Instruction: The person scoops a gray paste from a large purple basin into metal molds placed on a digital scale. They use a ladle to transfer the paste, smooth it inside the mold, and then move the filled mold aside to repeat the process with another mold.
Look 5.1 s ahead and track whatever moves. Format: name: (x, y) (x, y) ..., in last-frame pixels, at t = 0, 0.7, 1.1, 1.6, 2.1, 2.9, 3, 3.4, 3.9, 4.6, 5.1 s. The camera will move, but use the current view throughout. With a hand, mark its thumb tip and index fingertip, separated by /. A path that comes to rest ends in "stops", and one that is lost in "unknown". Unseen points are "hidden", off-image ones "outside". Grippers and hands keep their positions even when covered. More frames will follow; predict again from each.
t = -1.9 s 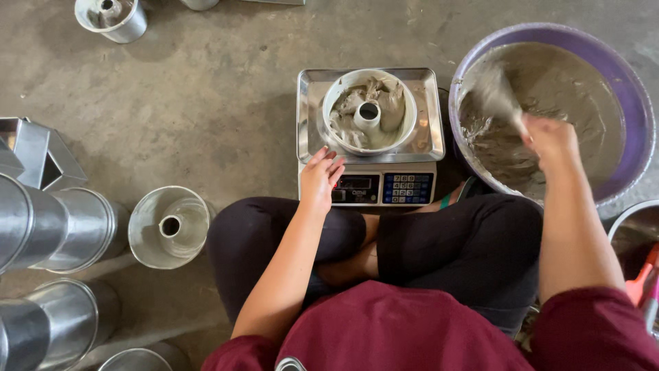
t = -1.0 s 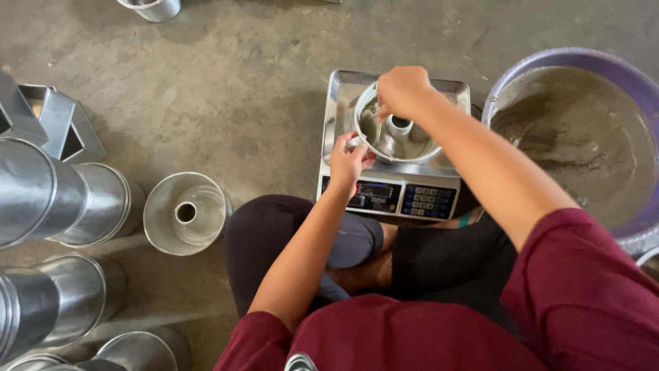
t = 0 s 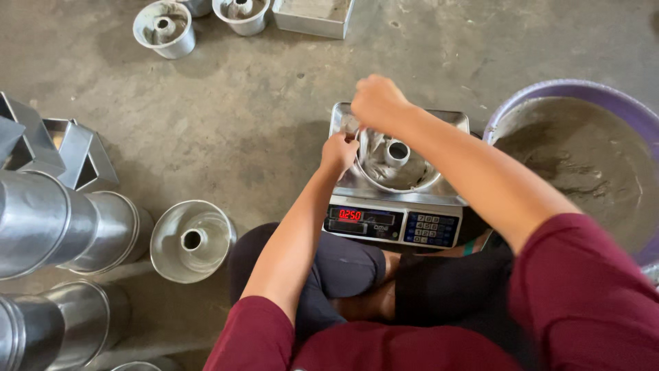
white plastic ladle: (362, 134) (390, 120) (368, 132) (376, 132) (391, 126) (395, 66) (379, 59) (393, 68) (393, 58) (193, 177) (208, 168)
round metal tube mold: (397, 150) (385, 150) (384, 150) (387, 150) (391, 149) (302, 95) (241, 99) (305, 77) hidden hidden hidden
round metal tube mold: (192, 241) (192, 241) (192, 241) (192, 241) (192, 241) (192, 241) (192, 241) (192, 241) (192, 241) (192, 241) (195, 222)
left hand: (357, 137)/(355, 134) (348, 153)/(343, 150) (348, 138)/(340, 131) (354, 139)/(345, 132) (356, 142)/(348, 140) (279, 129)/(279, 129) (224, 125)/(219, 126) (302, 94)/(289, 80) (395, 118)/(398, 104) (168, 259)/(145, 267) (175, 246)/(170, 244)
right hand: (369, 126)/(372, 116) (404, 106)/(405, 105) (386, 124)/(387, 118) (404, 125)/(404, 120) (421, 132)/(418, 125) (428, 105)/(429, 86) (412, 98)/(412, 80) (422, 108)/(423, 91) (416, 108)/(411, 105) (214, 194)/(221, 191) (228, 186)/(234, 186)

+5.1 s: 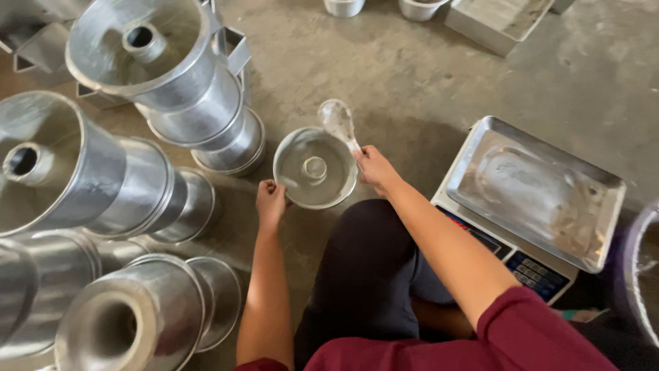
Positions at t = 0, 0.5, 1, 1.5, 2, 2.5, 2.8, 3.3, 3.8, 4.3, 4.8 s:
white plastic ladle: (341, 126) (656, 131) outside (603, 280) (622, 287) (625, 306) (608, 297) (643, 280) (611, 289) outside outside
round metal tube mold: (315, 168) (531, 166) (600, 234) (580, 211) (579, 209) (590, 215) (581, 211) (587, 215) (584, 221) outside outside
left hand: (283, 181)/(279, 178) (456, 164)/(449, 158) (524, 214)/(522, 218) (506, 199)/(506, 200) (506, 196)/(502, 197) (517, 201)/(510, 200) (510, 199)/(504, 201) (512, 201)/(508, 202) (513, 207)/(509, 208) (592, 245)/(576, 238) (622, 262)/(589, 240)
right hand: (352, 150)/(352, 152) (628, 186)/(611, 179) outside (658, 313)/(644, 301) outside/(645, 297) outside (644, 333)/(641, 327) outside (618, 309)/(612, 307) outside outside

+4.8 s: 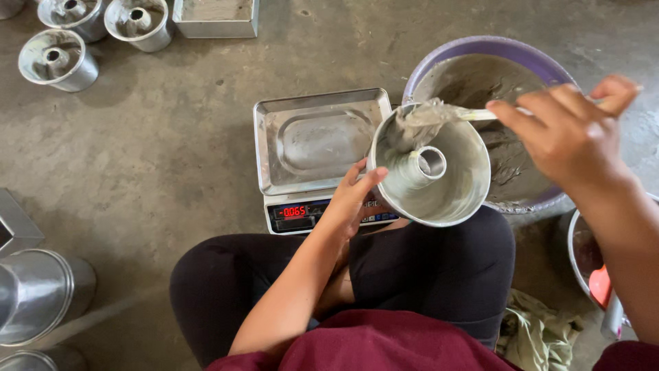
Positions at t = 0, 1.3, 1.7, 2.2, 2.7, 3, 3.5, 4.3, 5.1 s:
white plastic ladle: (441, 114) (436, 147) (457, 72) (421, 108) (482, 185) (511, 173) (440, 133) (358, 111) (481, 185)
round metal tube mold: (429, 163) (364, 148) (400, 142) (404, 139) (379, 142) (363, 138) (361, 137) (329, 126) (326, 134)
left hand: (382, 170)/(372, 159) (323, 173)/(329, 172) (372, 173)/(373, 168) (375, 178)/(367, 167) (352, 182)/(354, 179) (333, 180)/(335, 164) (335, 178)/(335, 176) (331, 168)/(325, 167) (279, 192)/(269, 184)
right hand: (514, 108)/(500, 107) (450, 162)/(444, 163) (498, 105)/(499, 97) (466, 110)/(460, 109) (511, 177)/(508, 178) (545, 169)/(547, 173) (458, 156)/(450, 155) (387, 116)/(392, 118) (505, 165)/(509, 166)

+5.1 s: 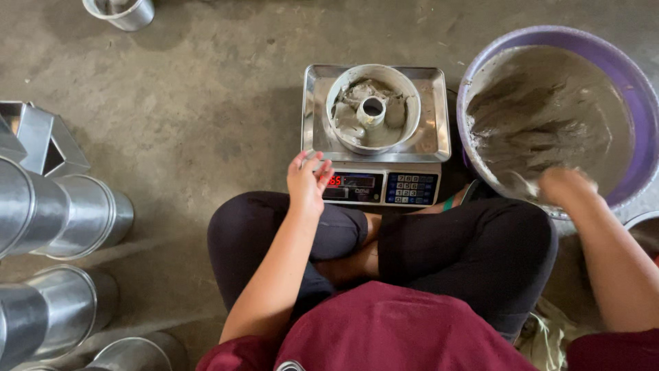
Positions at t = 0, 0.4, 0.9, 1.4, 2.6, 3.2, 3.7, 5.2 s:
white plastic ladle: (521, 185) (517, 171) (468, 111) (353, 108) (334, 96) (339, 85) (348, 85) (339, 31)
round metal tube mold: (373, 108) (373, 108) (373, 108) (374, 109) (367, 111) (362, 108) (361, 107) (152, 109)
left hand: (316, 159)/(307, 150) (307, 155)/(300, 147) (329, 146)/(328, 137) (348, 138)/(335, 122) (330, 108)/(326, 102) (325, 109)/(318, 106) (323, 100)/(318, 101) (148, 142)/(139, 137)
right hand: (553, 169)/(557, 170) (535, 167)/(531, 166) (517, 115)/(501, 120) (371, 96)/(372, 95) (343, 75)/(345, 69) (354, 70)/(360, 67) (370, 71)/(373, 68) (375, 57)/(377, 40)

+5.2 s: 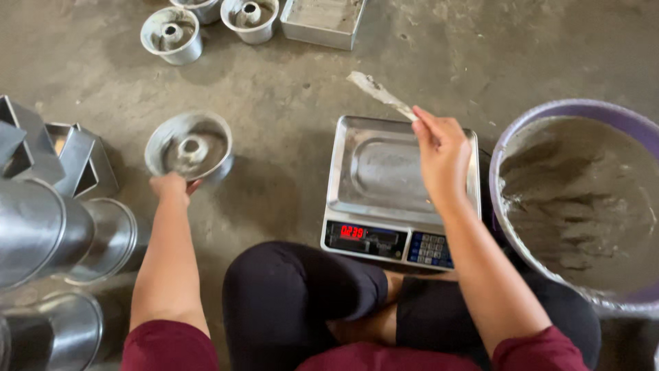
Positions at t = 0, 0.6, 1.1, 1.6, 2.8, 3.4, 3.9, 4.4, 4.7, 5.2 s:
white plastic ladle: (381, 95) (431, 55) (335, 77) (174, 159) (202, 146) (286, 97) (326, 74) (313, 56) (475, 75) (573, 161)
round metal tube mold: (189, 148) outside hidden hidden hidden hidden hidden hidden hidden hidden
stack of metal tube molds: (70, 235) (70, 235) (70, 235) (70, 235) (95, 232) (211, 200) (230, 173) stops
round metal tube mold: hidden hidden outside outside outside (180, 123) (214, 106) (220, 107) (358, 125) (447, 186)
left hand: (178, 172)/(170, 166) (425, 98)/(436, 92) (302, 155)/(306, 145) (149, 235)/(152, 229) (148, 251)/(154, 253) (229, 225)/(233, 223) (222, 208)/(216, 207) (92, 140)/(135, 108) (274, 153)/(279, 137) (406, 195)/(416, 192)
right hand: (415, 122)/(417, 107) (455, 98)/(461, 84) (346, 131)/(346, 130) (211, 196)/(206, 193) (223, 183)/(219, 179) (299, 147)/(295, 138) (330, 128)/(326, 117) (312, 91)/(304, 78) (457, 124)/(452, 107) (583, 202)/(583, 190)

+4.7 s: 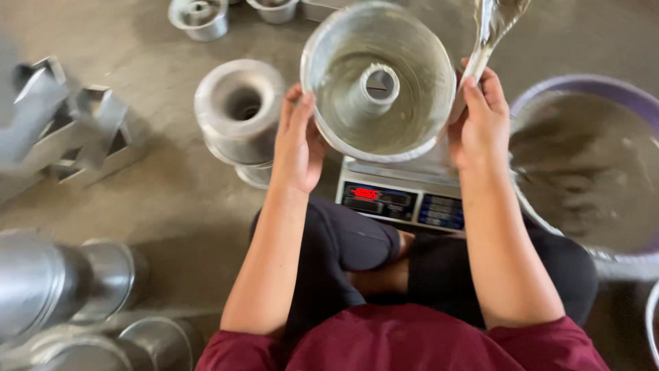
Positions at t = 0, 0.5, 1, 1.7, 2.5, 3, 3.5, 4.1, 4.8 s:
white plastic ladle: (488, 31) (576, 133) (517, 188) (588, 186) (516, 191) (582, 210) (531, 163) (595, 120) (594, 216)
round metal tube mold: (378, 82) (456, 152) (449, 156) (437, 158) (450, 161) (446, 159) (459, 171) (536, 175) (489, 165)
left hand: (304, 99)/(306, 89) (418, 156)/(426, 158) (410, 158)/(418, 156) (401, 159)/(407, 158) (412, 163)/(419, 162) (406, 161)/(415, 162) (420, 169)/(424, 170) (490, 170)/(487, 168) (447, 171)/(450, 173)
right hand: (469, 79)/(466, 64) (584, 172)/(584, 161) (561, 192)/(549, 184) (617, 210)/(612, 208) (536, 208)/(529, 206) (608, 222)/(606, 225) (545, 185)/(537, 180) outside (619, 221)/(608, 220)

